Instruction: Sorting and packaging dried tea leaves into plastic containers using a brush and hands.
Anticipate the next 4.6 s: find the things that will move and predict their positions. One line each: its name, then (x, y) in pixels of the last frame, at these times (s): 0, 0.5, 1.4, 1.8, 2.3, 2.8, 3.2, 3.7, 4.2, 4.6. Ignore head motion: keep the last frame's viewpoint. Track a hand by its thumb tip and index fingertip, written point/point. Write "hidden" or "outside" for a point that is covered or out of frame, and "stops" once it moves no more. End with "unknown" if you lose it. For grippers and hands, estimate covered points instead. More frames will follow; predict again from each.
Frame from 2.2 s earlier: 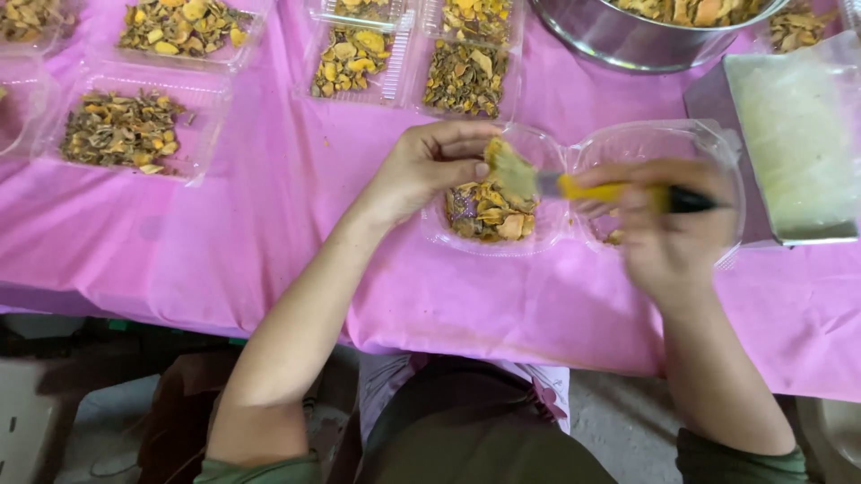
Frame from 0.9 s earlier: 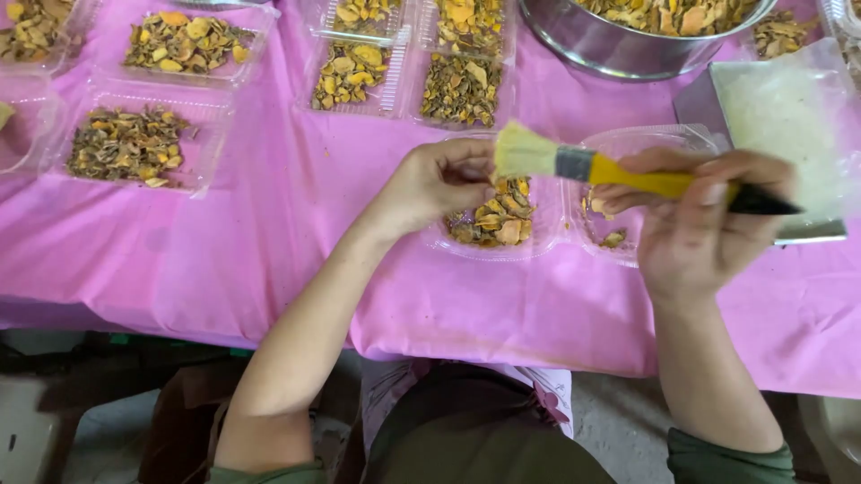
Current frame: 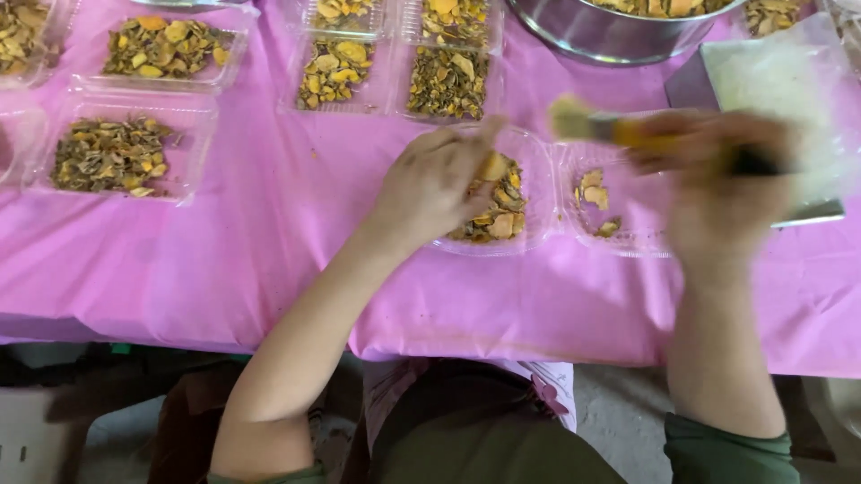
yellow-handled paintbrush: (659, 138) (748, 123) (601, 167) (568, 182) (586, 172) (626, 137) (661, 131) (623, 141) (595, 178) (594, 171)
round dried yellow slice: (492, 165) (605, 210) stops
small dried yellow slice: hidden hidden (488, 129) (479, 123) (485, 133) (489, 130) (494, 127) (488, 119) (482, 109) (480, 122)
left hand: (492, 183)/(504, 123) (465, 167)/(483, 187) (493, 151)/(503, 135) (483, 142)/(495, 147) (480, 139)/(500, 125) (492, 138)/(504, 112) (497, 146)/(513, 126) (490, 140)/(503, 116) (485, 136)/(494, 119) (484, 139)/(495, 118)
right hand: (709, 135)/(703, 135) (842, 135)/(780, 112) (648, 143)/(642, 136) (602, 159)/(611, 152) (629, 151)/(633, 148) (700, 132)/(702, 128) (741, 122)/(735, 127) (686, 140)/(690, 135) (645, 149)/(648, 145) (654, 145)/(665, 142)

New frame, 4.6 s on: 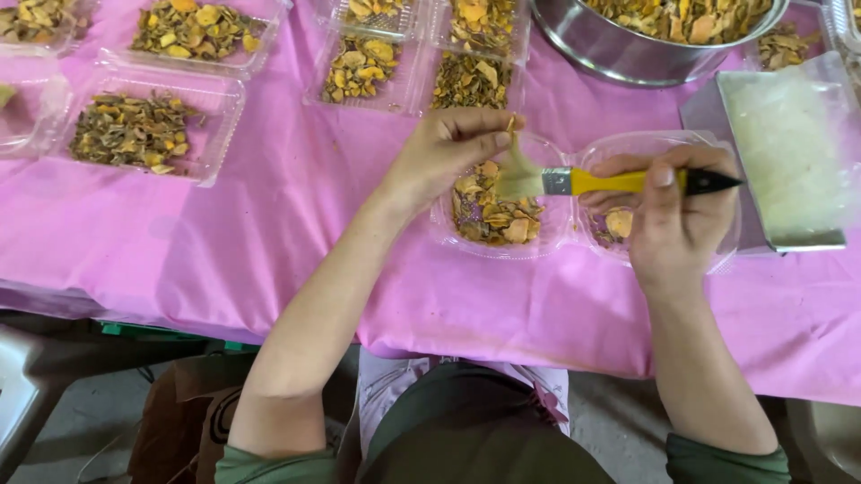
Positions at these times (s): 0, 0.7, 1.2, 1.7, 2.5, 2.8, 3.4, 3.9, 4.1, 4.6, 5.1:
yellow-handled paintbrush: (615, 181) (764, 144) (718, 156) (609, 190) (638, 166) (645, 161) (633, 175) (617, 196) (662, 149) (683, 159) (643, 174)
small dried yellow slice: (514, 125) (604, 186) (607, 205) hidden hidden hidden hidden hidden hidden hidden hidden
thin dried brownish slice: hidden hidden hidden (505, 148) (510, 143) (517, 140) (506, 140) (495, 140) (503, 163) (508, 169) (511, 143)
left hand: (508, 144)/(520, 124) (597, 181)/(598, 199) (502, 198)/(499, 193) (494, 160)/(498, 161) (498, 143)/(518, 136) (502, 160)/(524, 165) (518, 161)/(538, 149) (517, 157)/(502, 170) (523, 172)/(483, 188) (520, 182)/(514, 182) (513, 149)/(528, 147)
right hand: (677, 160)/(686, 158) (840, 160)/(781, 135) (798, 147)/(775, 147) (643, 190)/(651, 177) (694, 161)/(696, 158) (706, 157)/(705, 155) (692, 167)/(701, 156) (668, 169)/(671, 165) (724, 157)/(724, 152) (758, 157)/(755, 159) (698, 171)/(706, 163)

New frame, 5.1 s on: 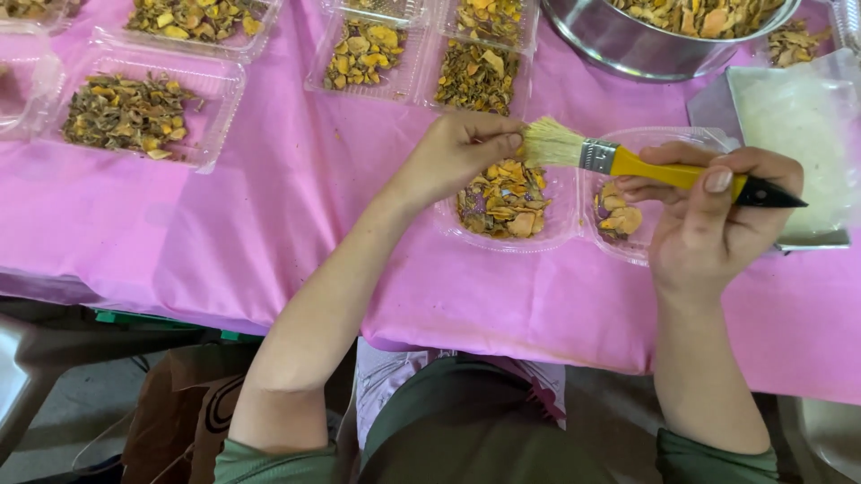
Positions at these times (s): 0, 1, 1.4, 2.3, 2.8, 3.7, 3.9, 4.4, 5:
yellow-handled paintbrush: (657, 171) (617, 188) (667, 165) (738, 158) (668, 171) (641, 185) (610, 184) (583, 210) (677, 184)
thin dried brownish slice: (523, 136) (542, 140) (550, 143) (652, 237) stops
left hand: (522, 142)/(537, 140) (523, 146)/(524, 150) (534, 158)/(534, 159) (485, 202)/(476, 221) (485, 196)/(476, 211) (507, 154)/(511, 161) (511, 146)/(520, 153) (496, 152)/(497, 166) (521, 150)/(532, 152)
right hand: (713, 169)/(721, 162) (670, 193)/(660, 183) (693, 163)/(712, 162) (802, 168)/(795, 167) (698, 171)/(713, 165) (690, 192)/(692, 182) (621, 186)/(600, 178) (611, 223)/(605, 209) (738, 184)/(744, 178)

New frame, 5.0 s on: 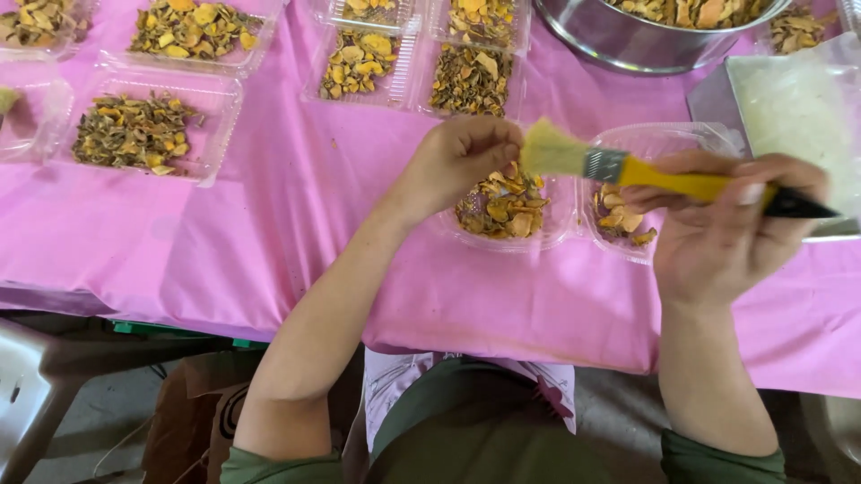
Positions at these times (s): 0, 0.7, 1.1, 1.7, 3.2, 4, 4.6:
yellow-handled paintbrush: (670, 180) (656, 180) (610, 195) (619, 199) (749, 153) (630, 143) (639, 148)
dried orange slice: (507, 141) (516, 134) (513, 132) (516, 130) (620, 218) stops
long dried yellow-brown slice: hidden hidden hidden hidden hidden (504, 147) (511, 121)
left hand: (514, 151)/(525, 152) (506, 140)/(521, 117) (513, 143)/(525, 123) (515, 149)/(530, 134) (507, 144)/(559, 146) (482, 153)/(477, 176) (505, 132)/(502, 135)
right hand: (732, 178)/(738, 172) (714, 193)/(721, 184) (664, 187)/(655, 181) (673, 198)/(676, 193) (817, 165)/(781, 158) (658, 132)/(661, 120) (664, 147)/(683, 146)

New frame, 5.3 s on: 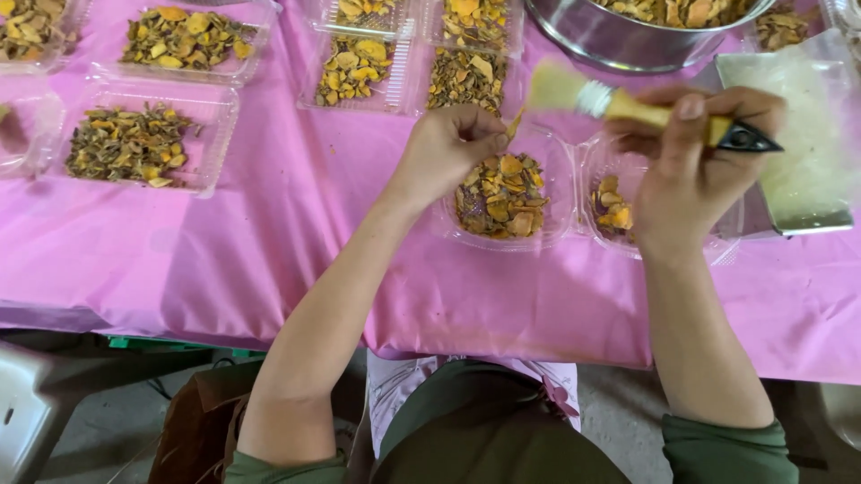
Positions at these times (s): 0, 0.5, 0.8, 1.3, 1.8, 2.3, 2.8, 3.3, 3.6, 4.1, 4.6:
yellow-handled paintbrush: (651, 114) (614, 159) (576, 188) (599, 183) (628, 167) (645, 163) (589, 183) (596, 188) (584, 186) (578, 196) (605, 188)
long dried yellow-brown slice: (514, 125) hidden hidden hidden hidden (502, 130) (498, 133) (493, 136) (499, 135) (501, 140) (503, 145)
left hand: (508, 140)/(505, 146) (508, 151)/(510, 155) (481, 152)/(504, 157) (473, 153)/(481, 130) (499, 138)/(515, 134) (500, 137)/(511, 124) (491, 127)/(501, 118) (494, 128)/(494, 142) (499, 126)/(490, 153) (501, 138)/(509, 147) (500, 137)/(495, 159)
right hand: (686, 99)/(696, 109) (645, 135)/(651, 138) (583, 187)/(591, 191) (596, 187)/(599, 182) (677, 161)/(688, 151) (694, 169)/(713, 161) (610, 196)/(613, 180) (594, 198)/(617, 190) (581, 190)/(597, 183) (590, 207)/(600, 205) (603, 196)/(622, 188)

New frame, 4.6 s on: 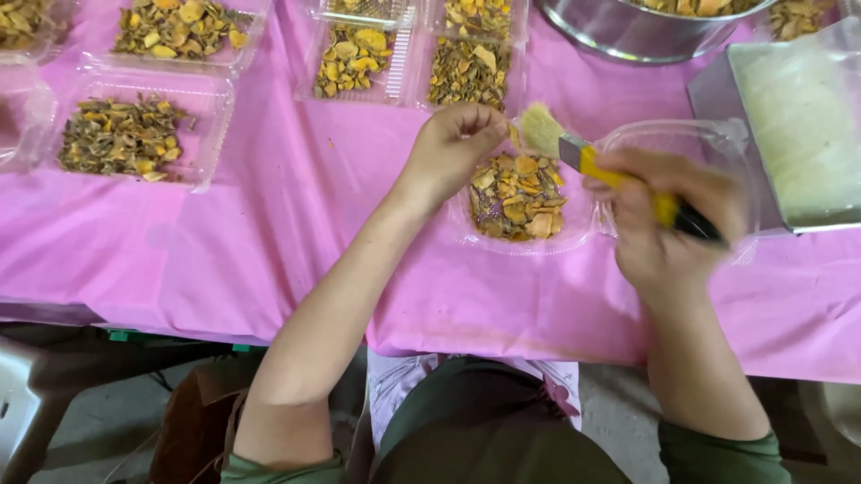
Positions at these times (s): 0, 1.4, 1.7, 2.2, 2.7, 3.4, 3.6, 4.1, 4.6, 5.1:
yellow-handled paintbrush: (619, 180) (737, 144) (703, 152) (689, 157) (643, 156) (609, 175) (618, 170) (597, 176) (634, 162) (634, 163)
long dried yellow-brown slice: (514, 134) (657, 191) (657, 191) (657, 191) hidden hidden hidden hidden hidden hidden
left hand: (507, 125)/(502, 149) (464, 178)/(469, 193) (462, 183)/(464, 193) (460, 180)/(492, 171) (507, 137)/(489, 164) (501, 127)/(486, 153) (505, 120)/(509, 130) (502, 130)/(488, 145) (504, 122)/(517, 120) (499, 120)/(520, 112)
right hand: (617, 189)/(636, 180) (782, 147)/(791, 152) (731, 152)/(760, 152) (713, 156)/(739, 154) (678, 146)/(685, 143) (630, 179)/(647, 166) (629, 170)/(638, 160) (620, 169)/(618, 169) (652, 151)/(660, 152) (672, 157)/(689, 151)

